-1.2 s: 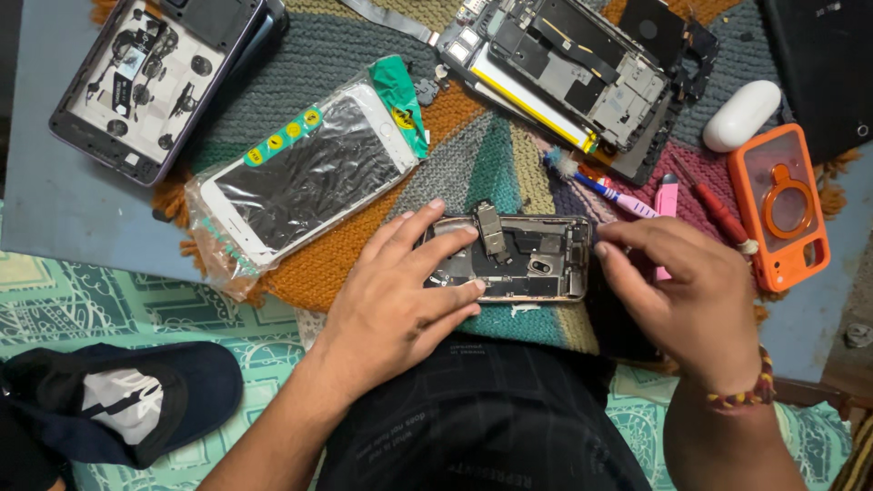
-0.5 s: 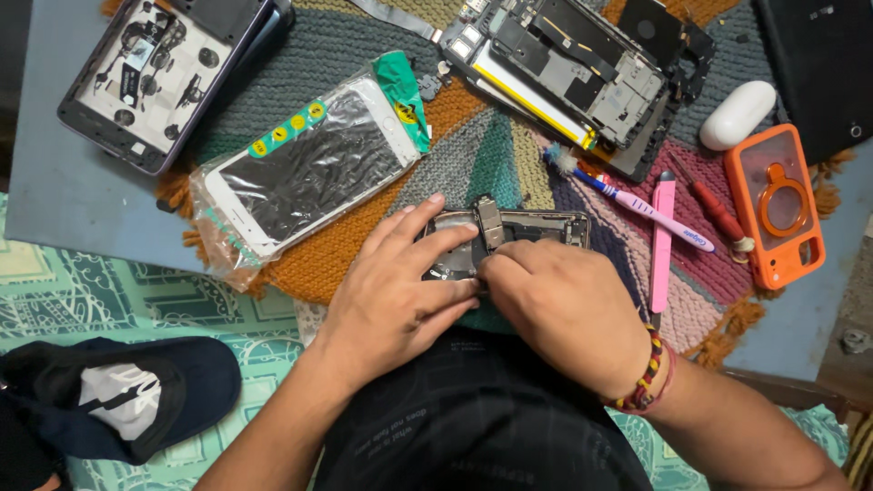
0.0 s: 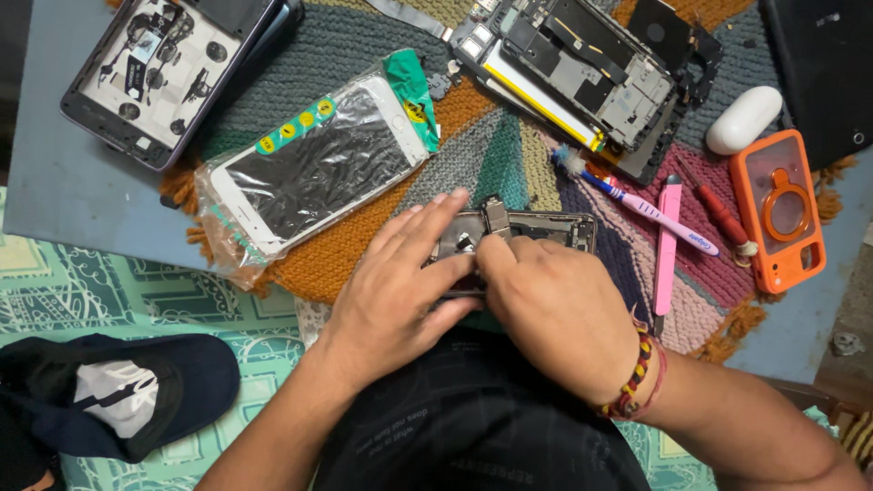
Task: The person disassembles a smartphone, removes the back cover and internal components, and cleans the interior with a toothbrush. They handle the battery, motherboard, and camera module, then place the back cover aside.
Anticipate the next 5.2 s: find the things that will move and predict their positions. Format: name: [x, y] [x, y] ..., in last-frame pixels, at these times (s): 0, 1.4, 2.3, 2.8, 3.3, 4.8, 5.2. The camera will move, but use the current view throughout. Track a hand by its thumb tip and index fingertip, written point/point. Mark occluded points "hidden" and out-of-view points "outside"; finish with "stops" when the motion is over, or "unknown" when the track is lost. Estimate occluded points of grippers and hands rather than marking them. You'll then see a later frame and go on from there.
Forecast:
pink and blue toothbrush: [634, 203] [634, 203] [634, 203] [634, 203] [628, 201] [574, 298] [555, 290]
left hand: [470, 311]/[467, 262] [476, 301]/[466, 277] [477, 300]/[479, 277] [476, 302]/[479, 279] [477, 300]/[478, 276] [472, 303]/[465, 285] [471, 302]/[464, 286]
right hand: [492, 286]/[505, 272] [560, 247]/[566, 233] [556, 306]/[546, 283] [559, 302]/[558, 281] [646, 228]/[657, 209] [625, 334]/[568, 290] [634, 335]/[573, 287]

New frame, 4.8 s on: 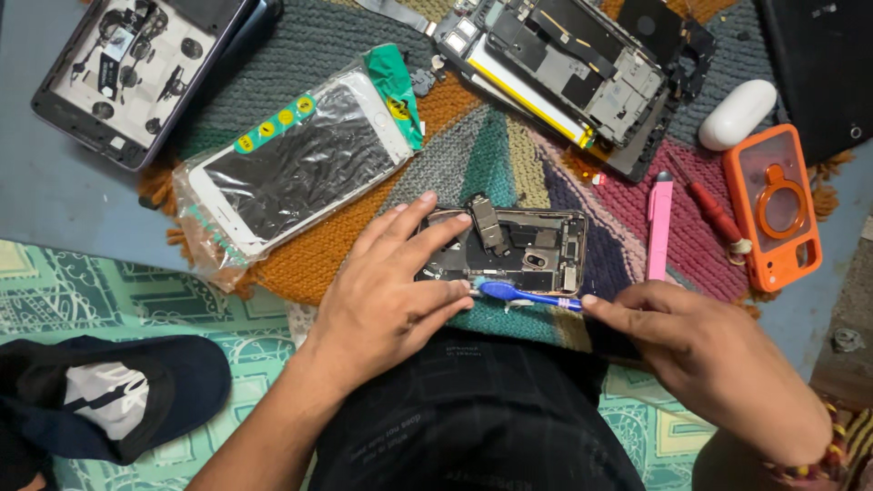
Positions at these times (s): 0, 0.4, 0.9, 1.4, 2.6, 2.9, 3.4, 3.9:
pink and blue toothbrush: [569, 303] [550, 294] [552, 295] [560, 294] [551, 295] [554, 294] [536, 287] [549, 291]
right hand: [621, 339]/[563, 295] [630, 339]/[568, 291] [624, 335]/[566, 291] [620, 326]/[572, 290] [605, 324]/[558, 287] [607, 326]/[559, 290] stops

